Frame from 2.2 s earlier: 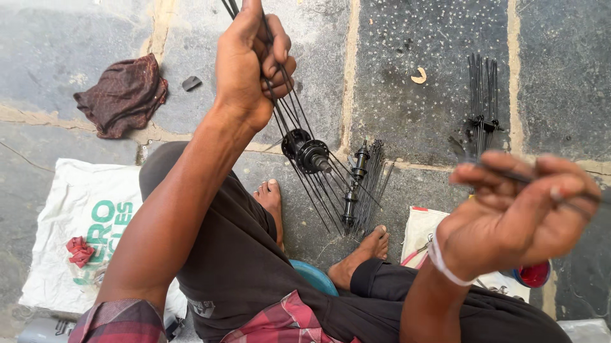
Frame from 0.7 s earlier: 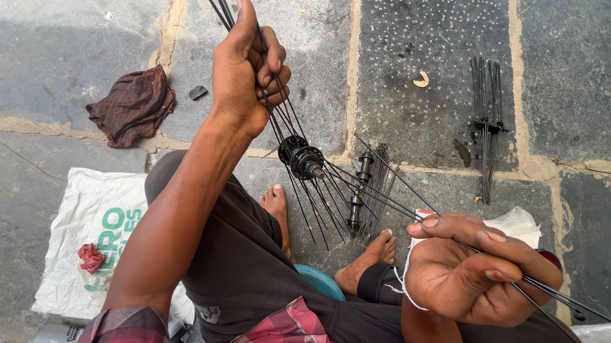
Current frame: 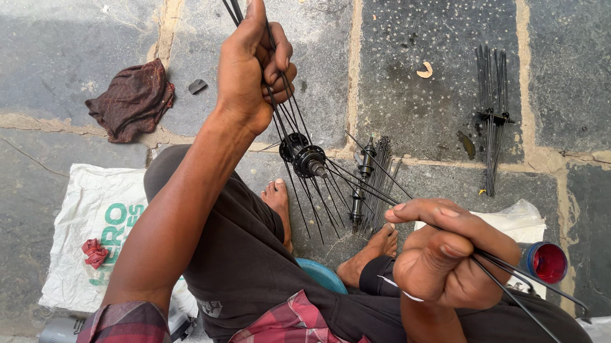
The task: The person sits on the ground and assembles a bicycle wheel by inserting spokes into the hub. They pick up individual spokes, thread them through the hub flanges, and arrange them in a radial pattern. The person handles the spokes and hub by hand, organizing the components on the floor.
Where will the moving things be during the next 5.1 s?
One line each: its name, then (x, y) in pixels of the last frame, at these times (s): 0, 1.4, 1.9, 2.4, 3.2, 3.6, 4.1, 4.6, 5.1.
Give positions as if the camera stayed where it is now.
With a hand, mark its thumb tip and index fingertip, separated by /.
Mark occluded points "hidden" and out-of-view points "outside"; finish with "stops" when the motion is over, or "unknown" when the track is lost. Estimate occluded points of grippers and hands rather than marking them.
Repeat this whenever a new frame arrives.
black bicycle hub with spokes: (303, 155) (303, 155) (298, 156) (269, 129) (264, 130) (284, 119) (289, 122) stops
small bunch of black spokes: (449, 236) (454, 245) (338, 179) hidden hidden hidden hidden hidden hidden
small bunch of black spokes: hidden hidden hidden (389, 184) (394, 165) (459, 174) (415, 187) (414, 188) (332, 174)
left hand: (247, 2)/(271, 65) (248, 3)/(273, 64) (245, 6)/(265, 64) (238, 44)/(236, 72) (218, 34)/(239, 58) (198, 18)/(227, 46) (198, 21)/(229, 48) (198, 21)/(232, 47) (213, 25)/(232, 50)
right hand: (453, 238)/(452, 209) (434, 231)/(437, 202) (345, 191)/(344, 163) (395, 180)/(400, 185) (409, 142)/(409, 142) (491, 170)/(504, 167) (423, 176)/(451, 183) (408, 171)/(436, 180) (331, 165)/(338, 161)

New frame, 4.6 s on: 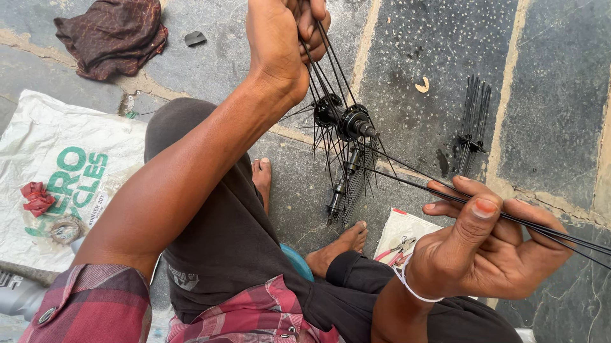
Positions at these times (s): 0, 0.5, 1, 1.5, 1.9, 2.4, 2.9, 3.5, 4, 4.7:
black bicycle hub with spokes: (342, 116) (339, 116) (341, 116) (345, 124) (369, 124) (368, 124) (361, 130) (361, 131) (358, 132) (312, 116)
small bunch of black spokes: (492, 212) (397, 179) (470, 220) (401, 151) (406, 151) (410, 141) (498, 227) (495, 204) hidden hidden
left hand: outside/(314, 18) outside/(310, 22) outside/(309, 27) outside/(323, 27) outside/(346, 20) outside/(334, 24) outside/(334, 33) outside/(343, 40) outside/(331, 33) (279, 9)/(285, 49)
right hand: (497, 196)/(511, 208) (401, 171)/(405, 168) (489, 209)/(498, 224) (383, 152)/(397, 136) (388, 142)/(399, 140) (402, 142)/(405, 136) (516, 215)/(517, 226) (485, 178)/(493, 188) (455, 148)/(460, 137) (360, 179)/(363, 177)

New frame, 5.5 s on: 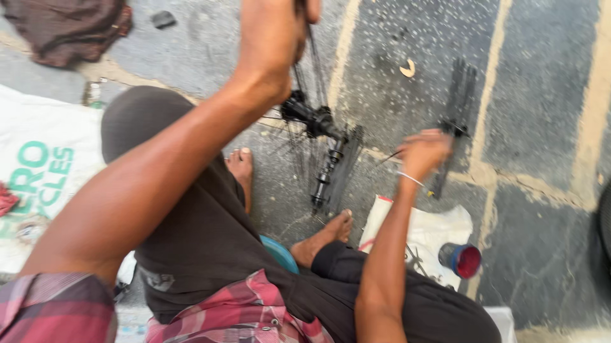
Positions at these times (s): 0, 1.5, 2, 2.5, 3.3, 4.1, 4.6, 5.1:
black bicycle hub with spokes: (307, 114) (317, 124) (319, 120) (321, 121) (310, 147) (351, 143) (326, 132) (296, 129)
small bunch of black spokes: (411, 148) (465, 203) (454, 193) (451, 203) hidden hidden hidden hidden
left hand: outside/(308, 19) outside/(301, 13) outside/(302, 10) outside/(304, 11) outside/(333, 51) outside/(429, 58) (428, 29)/(425, 64) (446, 68)/(396, 96)
right hand: (434, 133)/(420, 137) (493, 215)/(483, 194) (469, 200)/(460, 182) (458, 202)/(452, 184) (387, 118)/(393, 98) (500, 79)/(506, 67) (502, 79)/(522, 63) (531, 87)/(551, 71)

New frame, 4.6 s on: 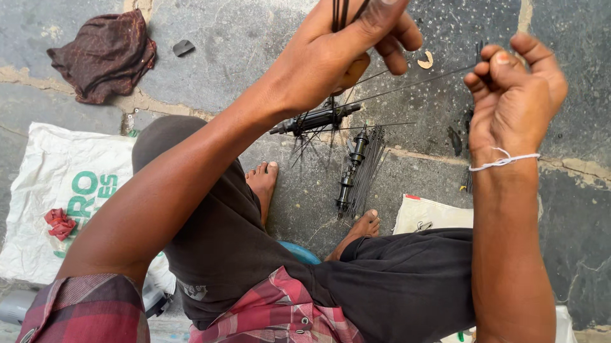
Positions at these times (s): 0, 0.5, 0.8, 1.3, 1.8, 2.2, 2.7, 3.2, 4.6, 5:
black bicycle hub with spokes: (317, 119) (295, 123) (317, 123) (336, 123) (331, 136) (336, 127) (356, 112) (330, 126) (340, 122) (351, 129)
left hand: (384, 13)/(404, 48) (419, 47)/(386, 83) (421, 85)/(398, 75) (412, 44)/(380, 63) (428, 114)/(401, 92) (412, 64)/(388, 66) (431, 78)/(397, 77) (395, 18)/(366, 66) (412, 62)/(394, 70) (419, 58)/(392, 68)
right hand: (500, 55)/(518, 37) (525, 58)/(544, 40) (436, 81)/(439, 72) (363, 143)/(365, 124) (500, 130)/(508, 84) (375, 112)/(363, 145) (384, 108)/(373, 140) (375, 123)/(367, 151) (413, 114)/(413, 97) (371, 132)/(364, 124)

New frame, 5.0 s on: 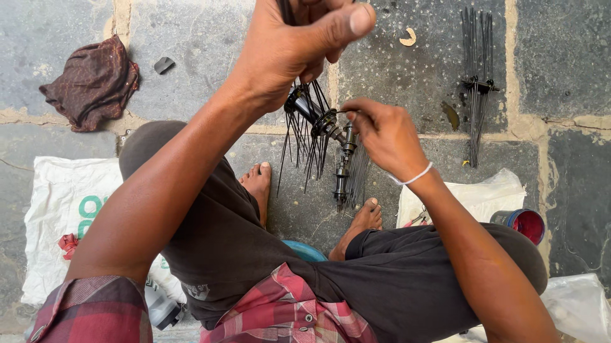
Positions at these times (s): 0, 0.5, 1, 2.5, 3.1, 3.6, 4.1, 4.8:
black bicycle hub with spokes: (310, 110) (298, 114) (284, 89) (296, 77) (292, 85) (300, 105) (315, 107) (311, 78)
left hand: (359, 22)/(342, 39) (374, 50)/(336, 42) outside outside outside (370, 35)/(361, 21) unknown
right hand: (352, 114)/(345, 107) (420, 60)/(416, 23) (295, 116)/(306, 116) (279, 121)/(291, 130) outside/(346, 7) (335, 90)/(343, 82) (318, 97)/(344, 101) (291, 126)/(304, 130)

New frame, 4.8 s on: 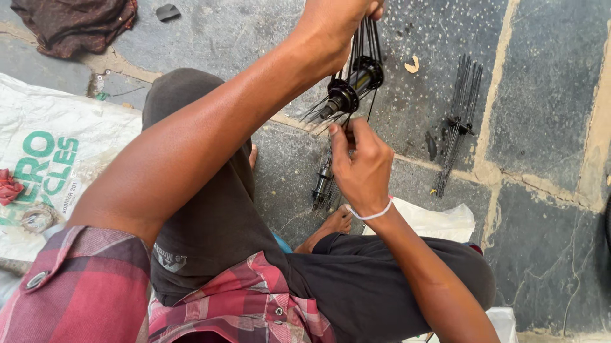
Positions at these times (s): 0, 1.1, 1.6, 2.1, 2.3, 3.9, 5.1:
black bicycle hub with spokes: (355, 85) (424, 151) (388, 78) (438, 46) (460, 49) (427, 89) (416, 145)
left hand: outside/(372, 10) outside/(404, 32) outside outside outside (391, 26)/(394, 29) unknown
right hand: (336, 124)/(344, 131) (392, 81)/(334, 116) (399, 149)/(346, 161) (460, 105)/(474, 105) (473, 113)/(485, 107) (430, 184)/(444, 187) (389, 194)/(399, 199)

